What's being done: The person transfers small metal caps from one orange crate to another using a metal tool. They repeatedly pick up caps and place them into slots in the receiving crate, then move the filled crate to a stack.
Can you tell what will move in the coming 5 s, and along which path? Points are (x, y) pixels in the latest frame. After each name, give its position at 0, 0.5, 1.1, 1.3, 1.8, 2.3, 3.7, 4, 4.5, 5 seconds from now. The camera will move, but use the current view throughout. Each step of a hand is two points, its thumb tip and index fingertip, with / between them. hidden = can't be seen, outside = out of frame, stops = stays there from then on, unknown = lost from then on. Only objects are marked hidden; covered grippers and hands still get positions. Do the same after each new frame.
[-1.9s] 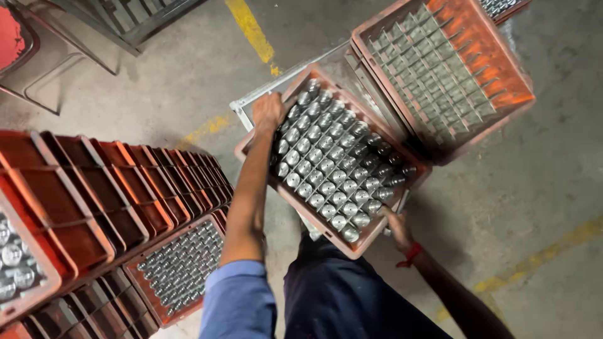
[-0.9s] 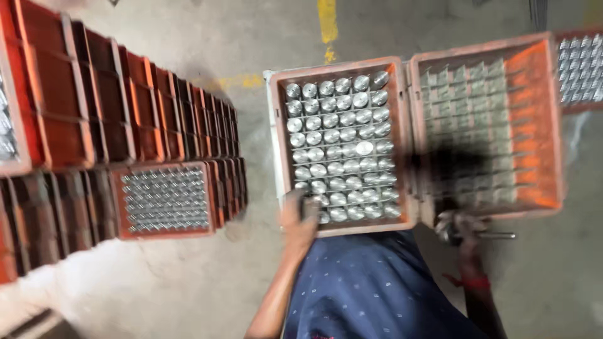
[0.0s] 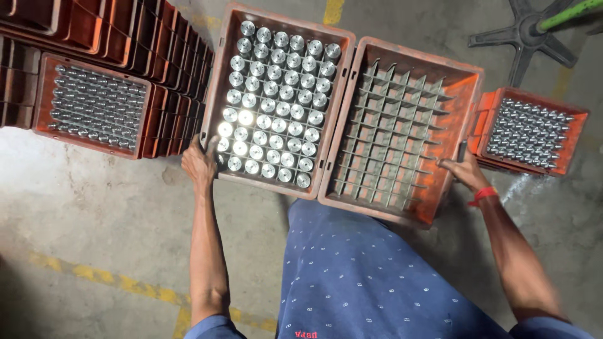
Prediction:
metal tool with rod handle: hidden hidden hidden (487, 176) (378, 202) (358, 221) (405, 184) (409, 192) (379, 201) (379, 194)
small metal cap: (303, 180) (303, 180) (303, 180) (303, 180) (303, 180) (303, 180) (352, 202) (334, 191) stops
left hand: (217, 134)/(199, 132) (212, 127)/(193, 128) (211, 139)/(194, 134) (273, 180)/(269, 168) (281, 172)/(299, 169) (287, 187)/(286, 185) (347, 215)/(338, 195) (311, 204)/(321, 192) (297, 178)/(293, 157) (323, 164)/(317, 158)
right hand: (437, 159)/(442, 145) (431, 159)/(444, 136) (469, 144)/(471, 136) (517, 162)/(494, 164) (381, 185)/(369, 190) (358, 206)/(348, 203) (395, 174)/(396, 167) (403, 177)/(402, 172) (377, 188)/(367, 191) (368, 184)/(366, 175)

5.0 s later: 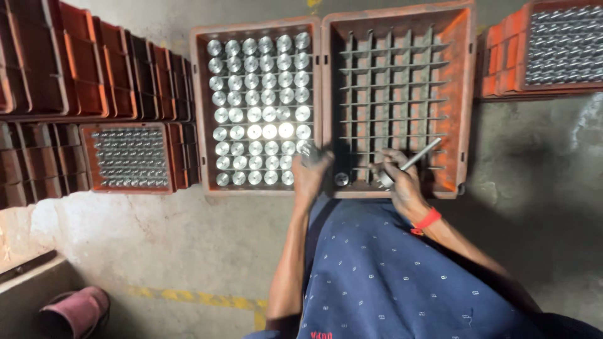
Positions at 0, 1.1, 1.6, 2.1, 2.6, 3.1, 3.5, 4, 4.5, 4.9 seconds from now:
metal tool with rod handle: (400, 169) (428, 160) (414, 172) (404, 166) (395, 164) (416, 152) (420, 170) (416, 175) (395, 157) (401, 156)
small metal cap: (308, 151) (342, 164) stops
small metal cap: (303, 148) (303, 148) (308, 145) (323, 156) (377, 186) (363, 177) stops
small metal cap: (303, 132) (303, 132) (303, 132) (303, 132) (303, 132) (303, 132) (303, 132) (291, 135) (367, 182) (376, 186)
left hand: (330, 155)/(323, 150) (333, 187)/(345, 168) (313, 152)/(302, 137) (343, 160)/(330, 157) (386, 194)/(377, 180) (357, 193)/(353, 167) (313, 175)/(317, 157) (302, 146)/(286, 132) (376, 188)/(366, 175) (386, 196)/(374, 178)
right hand: (385, 161)/(381, 152) (418, 149)/(417, 142) (403, 162)/(402, 155) (388, 159)/(387, 151) (375, 156)/(371, 151) (403, 141)/(401, 133) (407, 159)/(406, 151) (401, 165)/(401, 158) (379, 149)/(378, 140) (387, 148)/(384, 141)

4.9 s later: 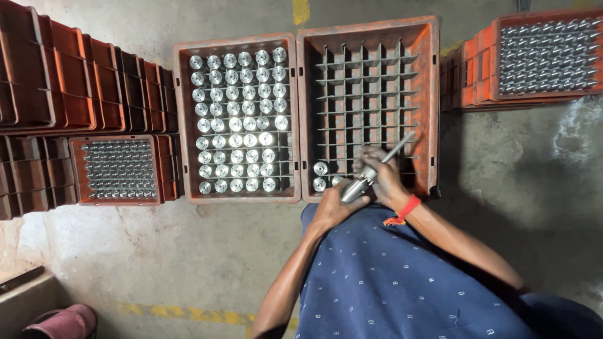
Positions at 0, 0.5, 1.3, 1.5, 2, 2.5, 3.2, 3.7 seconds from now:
metal tool with rod handle: (380, 164) (405, 175) (387, 177) (372, 164) (382, 162) (390, 166) (395, 177) (388, 179)
small metal cap: (353, 192) (339, 166) stops
small metal cap: (282, 123) (282, 123) (289, 143) (335, 175) (355, 183) (361, 190) (358, 181) (358, 181)
small metal cap: (269, 185) (269, 185) (269, 185) (269, 185) (269, 185) (269, 185) (271, 171) (272, 161)
left hand: (366, 202)/(355, 185) (324, 183)/(325, 174) (307, 143)/(305, 145) (347, 177)/(336, 169) (361, 187)/(352, 179) (370, 201)/(358, 180) (278, 163)/(261, 150) (279, 170)/(274, 155)
right hand: (367, 156)/(364, 150) (394, 164)/(394, 158) (371, 170)/(370, 161) (358, 156)/(357, 149) (368, 153)/(367, 146) (377, 156)/(375, 150) (383, 166)/(382, 160) (373, 170)/(373, 162)

